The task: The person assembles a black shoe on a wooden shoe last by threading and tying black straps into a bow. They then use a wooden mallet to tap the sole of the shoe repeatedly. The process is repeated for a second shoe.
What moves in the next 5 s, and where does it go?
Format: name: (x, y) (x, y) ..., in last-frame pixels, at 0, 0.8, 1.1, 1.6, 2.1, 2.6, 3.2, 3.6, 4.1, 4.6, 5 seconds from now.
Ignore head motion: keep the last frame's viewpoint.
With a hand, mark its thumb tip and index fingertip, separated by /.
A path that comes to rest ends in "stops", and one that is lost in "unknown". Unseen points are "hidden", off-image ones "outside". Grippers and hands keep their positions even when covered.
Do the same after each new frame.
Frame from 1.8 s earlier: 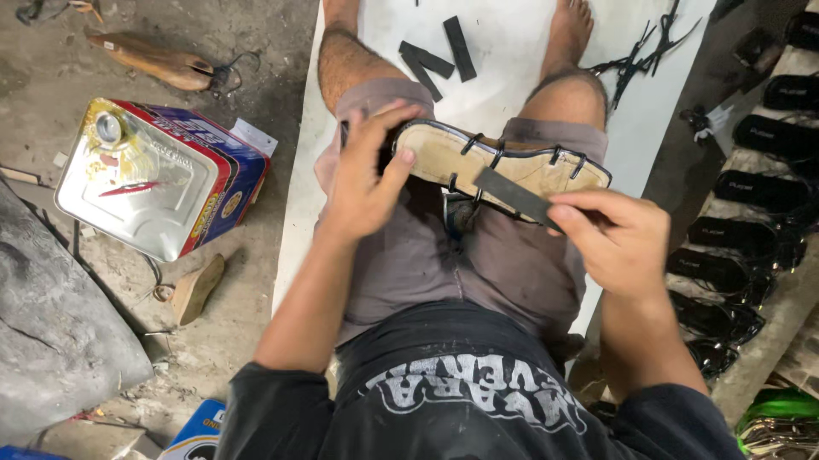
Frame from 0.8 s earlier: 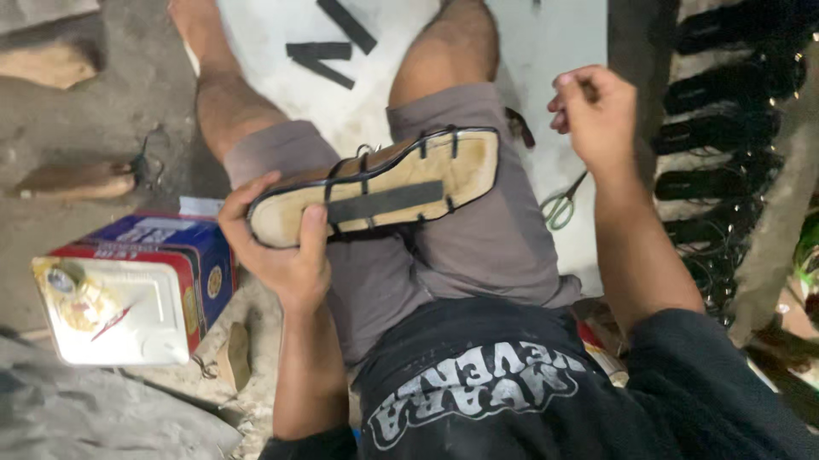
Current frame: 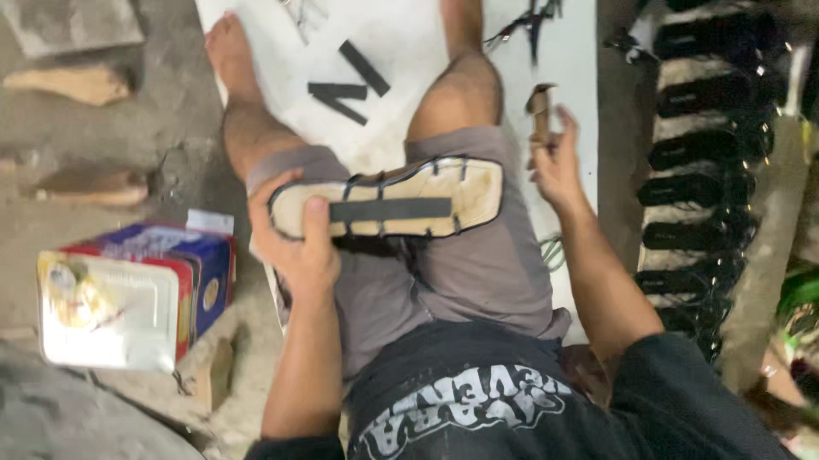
black strappy sandal with tan underside: (388, 201) (379, 205) (371, 209) (376, 193) (409, 199) (301, 169) (277, 163) (309, 175) (424, 220) (442, 316) (437, 325)
brown wooden shoe last: (390, 174) hidden hidden (373, 165) (343, 165) (312, 164) (368, 231) (446, 330) (459, 298) stops
black rectangular strip: (388, 210) (381, 209) (372, 212) (369, 202) (422, 209) hidden hidden hidden hidden hidden hidden
hammer with wooden handle: (541, 118) (548, 263) (596, 290) (484, 226) (510, 203) hidden hidden hidden hidden hidden hidden
left hand: (318, 195)/(289, 174) (318, 196)/(299, 181) (304, 203)/(283, 190) (292, 188)/(267, 170) (408, 243)/(419, 151) (225, 182)/(314, 130) (239, 224)/(316, 145) (252, 228)/(359, 167) (363, 308)/(342, 197) (467, 390)/(476, 395) (473, 409)/(476, 419)
right hand: (536, 146)/(563, 107) (484, 264)/(473, 248) (498, 270)/(480, 242) (507, 255)/(498, 229) (513, 206)/(511, 185) (448, 209)/(448, 161) (436, 298)/(437, 238) (496, 347)/(473, 291) (464, 336)/(464, 312) (490, 378)/(490, 363) (500, 402)/(500, 385)

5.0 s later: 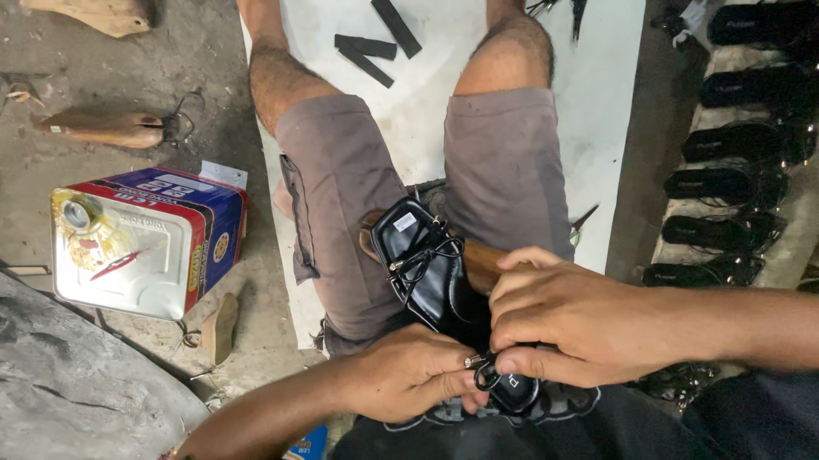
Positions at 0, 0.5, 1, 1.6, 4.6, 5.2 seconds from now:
black strappy sandal with tan underside: (448, 294) (450, 295) (448, 289) (428, 163) hidden hidden
brown wooden shoe last: (481, 264) (481, 264) (481, 264) (481, 264) (481, 264) (482, 212)
left hand: (477, 381)/(479, 393) (475, 385)/(473, 397) (467, 361)/(467, 372) (403, 184)/(472, 161) (414, 31)/(406, 13) (181, 148)/(266, 87)
right hand: (506, 375)/(507, 360) (509, 367)/(510, 355) (510, 344)/(509, 328) (490, 252)/(475, 232) outside (488, 258)/(487, 192)

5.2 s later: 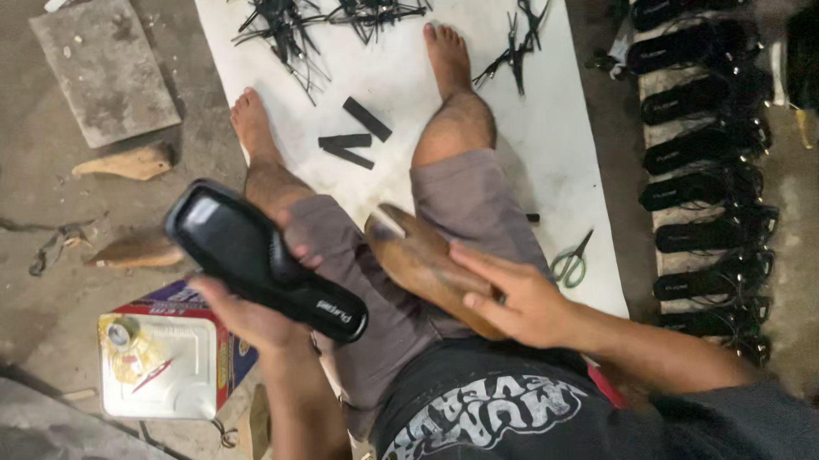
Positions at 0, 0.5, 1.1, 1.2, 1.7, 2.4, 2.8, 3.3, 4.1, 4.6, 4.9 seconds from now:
brown wooden shoe last: (438, 271) (407, 282) (429, 321) (425, 329) (411, 294) (407, 271) (427, 294) (411, 361) (411, 349) (418, 353) (420, 354)
black square-toed insole: (262, 259) (337, 228) (395, 232) (398, 237) (403, 200) (388, 184) (404, 200) (381, 279) (376, 264) stops
black bow strap with metal beads: (518, 51) (518, 51) (518, 51) (518, 51) (518, 51) (522, 65) (520, 102) (478, 196) (427, 229) (410, 295) (421, 313)
left hand: (199, 280)/(255, 211) (327, 280)/(388, 239) (350, 283)/(428, 261) (354, 287)/(413, 252) (394, 237)/(384, 217) (391, 222)/(377, 206) (416, 245)/(403, 211) (386, 345)/(371, 283) (386, 322)/(356, 271) (369, 313)/(382, 298) (376, 314)/(385, 304)
right hand: (464, 302)/(447, 247) (428, 348)/(418, 297) (443, 241)/(436, 213) (439, 241)/(436, 202) (510, 75)/(506, 73) (543, 74)/(545, 71) (541, 134)/(543, 124) (484, 249)/(486, 225) (469, 250)/(464, 242) (467, 285)/(465, 277) (470, 303)/(466, 299)

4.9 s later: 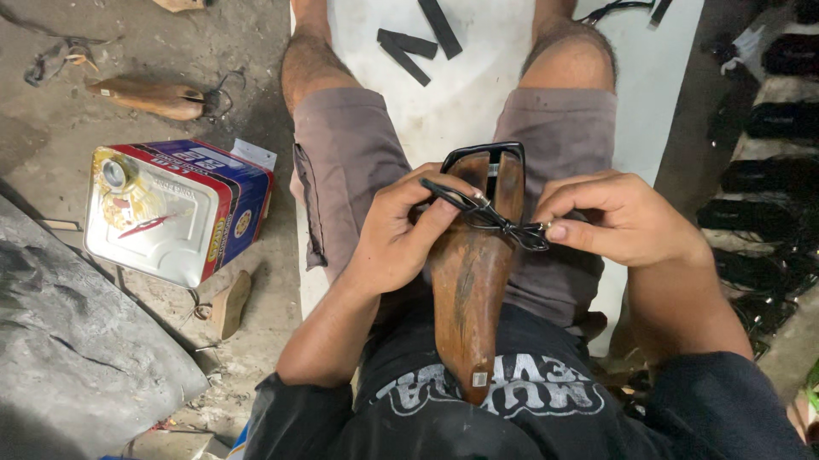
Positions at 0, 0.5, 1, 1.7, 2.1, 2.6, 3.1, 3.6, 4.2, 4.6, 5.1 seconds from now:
brown wooden shoe last: (471, 275) (475, 274) (472, 275) (471, 276) (479, 274) (476, 275) (467, 278) (463, 284) (474, 284) (490, 285) (501, 317)
black square-toed insole: (479, 151) (484, 147) (479, 154) (478, 155) (494, 150) (488, 155) (481, 165) (479, 170) (487, 170) (501, 177) (529, 224)
black bow strap with metal beads: (502, 224) (497, 237) (502, 230) (496, 230) (495, 240) (488, 238) (462, 244) (460, 246) (477, 247) (509, 254) (523, 287)
left hand: (457, 205)/(467, 199) (470, 218)/(469, 201) (456, 212)/(466, 198) (451, 210)/(463, 193) (444, 215)/(441, 191) (436, 223)/(415, 221) (416, 221)/(405, 221) (414, 224)/(402, 223) (425, 226)/(410, 224) (451, 239)/(431, 235) (447, 256)/(451, 256)
right hand: (554, 233)/(547, 228) (538, 220)/(540, 218) (568, 228)/(570, 217) (616, 207)/(557, 204) (546, 217)/(552, 208) (549, 215)/(551, 210) (536, 210)/(527, 203) (529, 211)/(521, 205) (541, 227)/(518, 208) (569, 210)/(529, 169) (619, 252)/(585, 204)

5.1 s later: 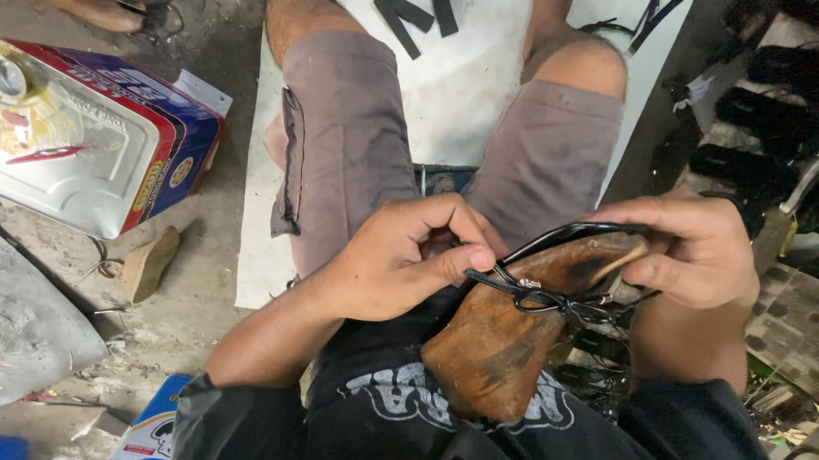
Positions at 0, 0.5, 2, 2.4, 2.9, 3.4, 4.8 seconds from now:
brown wooden shoe last: (512, 326) (511, 304) (505, 267) (492, 264) (462, 265) (454, 275) (528, 293)
black square-toed insole: (557, 235) (534, 213) (538, 159) (523, 153) (491, 155) (473, 169) (495, 259)
black bow strap with metal beads: (561, 303) (546, 285) (525, 236) (501, 236) (443, 233) (430, 246) (571, 248)
left hand: (479, 258)/(478, 257) (474, 260)/(479, 197) (462, 225)/(452, 214) (442, 237)/(429, 239) (405, 221)/(398, 221) (402, 229)/(395, 228) (497, 245)/(484, 242)
right hand: (633, 275)/(599, 222) (603, 255)/(570, 203) (570, 263)/(576, 248) (553, 279)/(557, 259) (538, 249)/(532, 238) (529, 257)/(524, 242) (568, 184)/(563, 188)

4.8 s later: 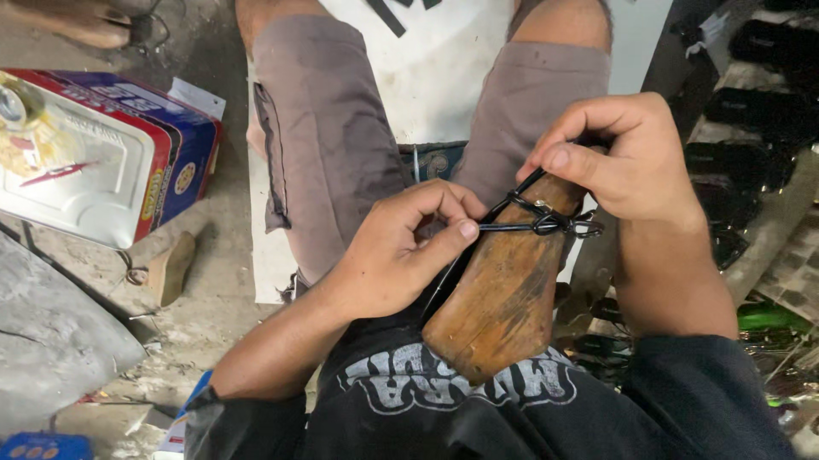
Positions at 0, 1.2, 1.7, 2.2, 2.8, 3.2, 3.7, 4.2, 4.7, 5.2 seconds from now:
brown wooden shoe last: (512, 275) (498, 299) (545, 254) (497, 228) (479, 221) (494, 193) (447, 72) outside outside outside
black square-toed insole: (473, 243) (509, 201) (505, 143) (502, 99) (468, 107) (498, 66) outside outside outside outside
black bow strap with metal beads: (553, 222) (509, 279) (571, 206) (511, 178) (466, 189) (474, 148) outside outside outside outside
left hand: (470, 229)/(458, 227) (593, 194)/(657, 193) (485, 191)/(576, 218) (432, 190)/(526, 212) (403, 196)/(501, 226) (450, 171)/(476, 177) (427, 53)/(425, 61) outside outside outside
right hand: (544, 152)/(542, 157) (481, 238)/(478, 232) (565, 123)/(561, 122) (572, 115)/(553, 89) (533, 123)/(512, 97) (544, 77)/(525, 54) outside outside outside outside

